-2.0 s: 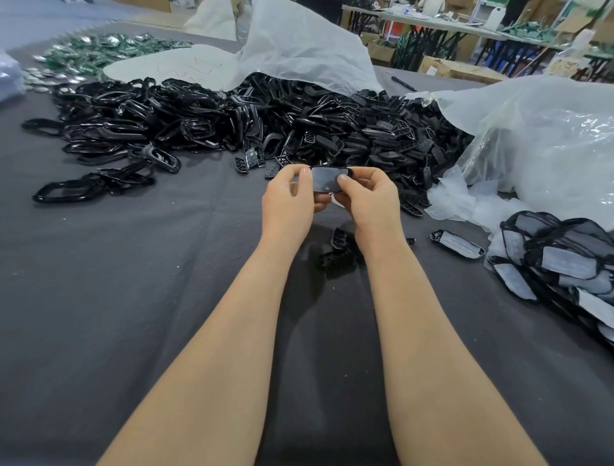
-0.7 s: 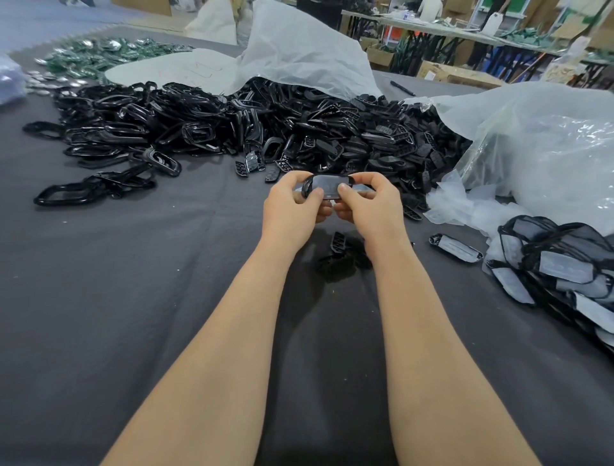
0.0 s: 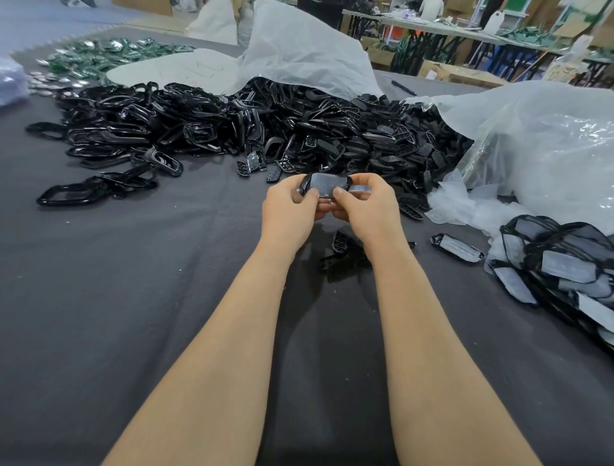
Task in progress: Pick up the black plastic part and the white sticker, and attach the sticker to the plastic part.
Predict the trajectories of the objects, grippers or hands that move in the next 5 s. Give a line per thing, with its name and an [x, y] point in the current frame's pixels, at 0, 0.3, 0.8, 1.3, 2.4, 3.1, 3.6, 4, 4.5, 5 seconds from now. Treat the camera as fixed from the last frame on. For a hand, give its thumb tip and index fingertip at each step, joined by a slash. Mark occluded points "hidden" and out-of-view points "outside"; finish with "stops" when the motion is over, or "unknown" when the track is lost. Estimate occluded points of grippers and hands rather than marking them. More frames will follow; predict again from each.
black plastic part with white sticker: [326, 185] [327, 185] [321, 190] [321, 190] [326, 190] [446, 186] [590, 257] [590, 263] stops
left hand: [312, 189]/[324, 178] [306, 194]/[320, 174] [307, 186]/[316, 176] [314, 185]/[318, 176] [310, 196]/[317, 181] [431, 185]/[430, 175] [572, 245]/[554, 231] [504, 178]/[501, 172] [244, 162]/[244, 154] [237, 154]/[236, 146]
right hand: [338, 189]/[346, 178] [339, 189]/[347, 177] [329, 192]/[335, 182] [330, 194]/[336, 185] [335, 197]/[343, 185] [456, 188]/[470, 187] outside [536, 189]/[535, 192] [266, 179]/[257, 173] [252, 162]/[262, 152]

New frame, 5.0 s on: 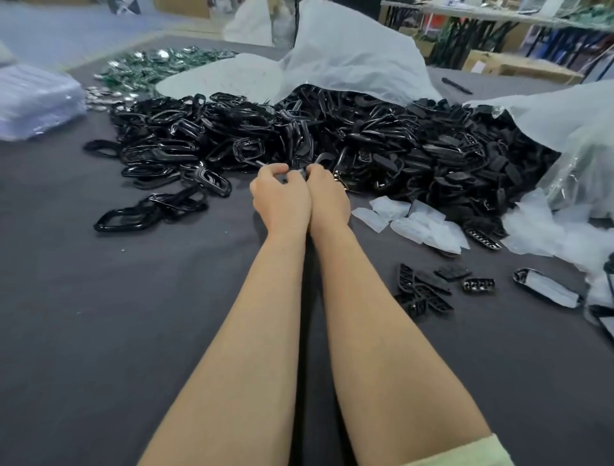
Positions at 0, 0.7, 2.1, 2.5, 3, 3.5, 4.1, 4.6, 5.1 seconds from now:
black oval plastic part: [323, 163] [381, 201] [387, 211] [389, 211] [390, 210] [378, 219] [368, 211] stops
white translucent sticker: hidden hidden hidden hidden hidden hidden [407, 226] [442, 187] [427, 208]
left hand: [288, 173]/[287, 164] [358, 204]/[373, 181] [361, 204]/[372, 193] [376, 209]/[381, 198] [374, 213]/[380, 200] [365, 214]/[370, 216] [354, 207]/[355, 203] stops
right hand: [302, 180]/[311, 167] [400, 189]/[382, 184] [413, 208]/[413, 204] [409, 205]/[412, 204] [405, 204]/[413, 205] [399, 210]/[401, 215] [406, 230]/[417, 220] [425, 205]/[425, 201] [439, 202]/[437, 197]

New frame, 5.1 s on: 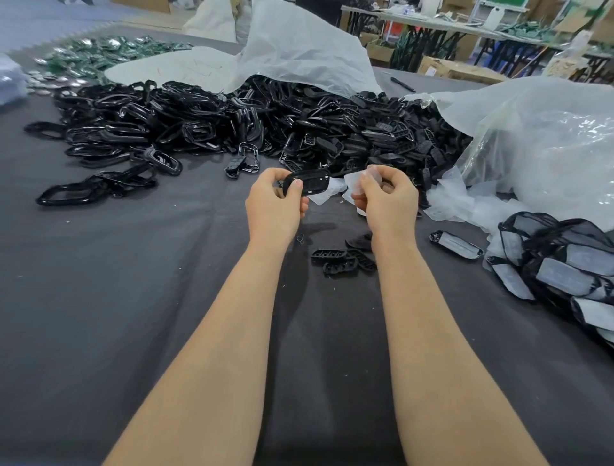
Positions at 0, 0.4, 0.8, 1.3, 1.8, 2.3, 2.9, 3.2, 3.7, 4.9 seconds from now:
black oval plastic part: [306, 183] [307, 182] [317, 182] [322, 183] [326, 182] [320, 179] [315, 178] [316, 172] [324, 177] [329, 180]
white translucent sticker: [358, 181] [349, 159] [325, 185] [328, 185] [331, 184] [332, 174] [319, 177] [320, 189] [327, 182] [332, 181]
left hand: [293, 180]/[293, 175] [293, 180]/[293, 174] [306, 182]/[311, 173] [318, 179]/[317, 174] [323, 180]/[321, 176] [309, 178]/[310, 173] [310, 181]/[310, 173] [305, 175]/[305, 170] [316, 175]/[315, 172] [318, 182]/[319, 176]
right hand: [367, 175]/[365, 171] [357, 167]/[361, 162] [338, 179]/[336, 183] [339, 181]/[339, 183] [340, 180]/[344, 182] [351, 167]/[353, 168] [336, 178]/[334, 174] [334, 186]/[331, 185] [342, 174]/[341, 171] [343, 178]/[336, 181]

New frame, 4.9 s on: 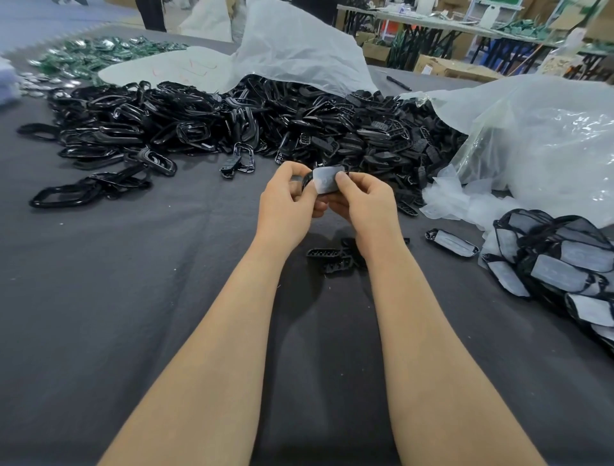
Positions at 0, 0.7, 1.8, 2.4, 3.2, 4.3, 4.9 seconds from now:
black oval plastic part: [324, 180] [321, 184] [315, 174] [312, 171] [320, 177] [323, 183] [322, 183]
white translucent sticker: [327, 180] [324, 184] [320, 174] [376, 146] [324, 181] stops
left hand: [313, 181]/[314, 175] [310, 182]/[315, 170] [305, 178]/[307, 172] [299, 174]/[300, 169] [313, 177]/[314, 172] [307, 183]/[316, 171] [307, 183]/[314, 175]
right hand: [338, 177]/[331, 181] [338, 181]/[335, 184] [323, 176]/[330, 172] [374, 158]/[382, 149] [339, 173]/[337, 174] [337, 181]/[339, 179] [338, 178]/[350, 174]

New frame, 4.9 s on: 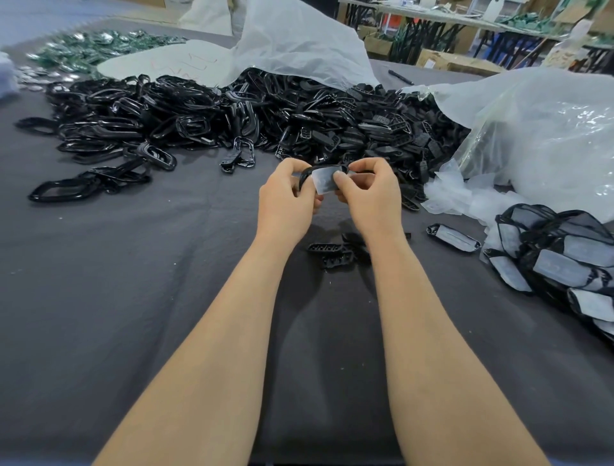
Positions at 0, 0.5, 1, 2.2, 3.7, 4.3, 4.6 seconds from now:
black oval plastic part: [322, 177] [319, 171] [311, 171] [319, 186] [324, 178] stops
white translucent sticker: [325, 179] [319, 174] [314, 170] [324, 185] [326, 179] stops
left hand: [308, 177]/[314, 169] [313, 171]/[311, 169] [307, 172]/[307, 168] [305, 181]/[319, 175] [314, 177]/[315, 172] [303, 164]/[317, 175] [309, 173]/[313, 171]
right hand: [338, 172]/[350, 168] [331, 170]/[333, 170] [333, 169]/[331, 162] [330, 190]/[338, 185] [337, 177]/[334, 174] [341, 170]/[339, 173] [335, 171]/[334, 171]

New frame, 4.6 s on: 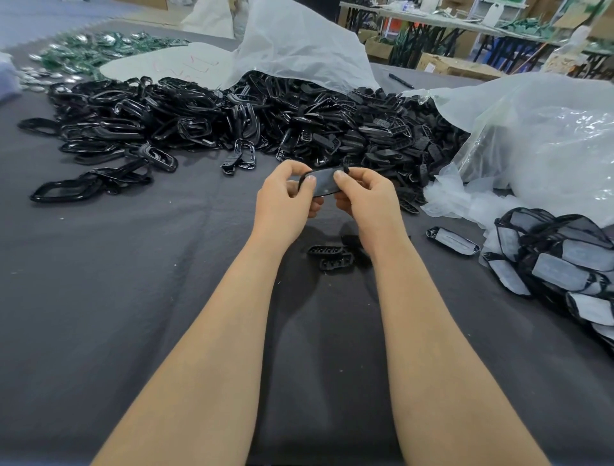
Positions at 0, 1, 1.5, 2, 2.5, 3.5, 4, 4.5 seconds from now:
black oval plastic part: [323, 182] [323, 184] [324, 182] [321, 183] [323, 186] [412, 166] [602, 246] [594, 254]
white translucent sticker: [324, 182] [324, 184] [325, 182] [322, 183] [324, 186] [413, 166] [602, 246] [594, 254]
left hand: [310, 176]/[313, 174] [313, 181]/[313, 173] [308, 183]/[309, 175] [308, 187]/[305, 177] [304, 189]/[310, 179] [389, 170]/[394, 158] [561, 234]/[556, 218] [467, 170]/[466, 167]
right hand: [335, 173]/[335, 173] [336, 179]/[328, 177] [331, 188]/[332, 177] [335, 188]/[328, 178] [339, 185]/[334, 182] [417, 172]/[429, 161] outside [503, 177]/[504, 179]

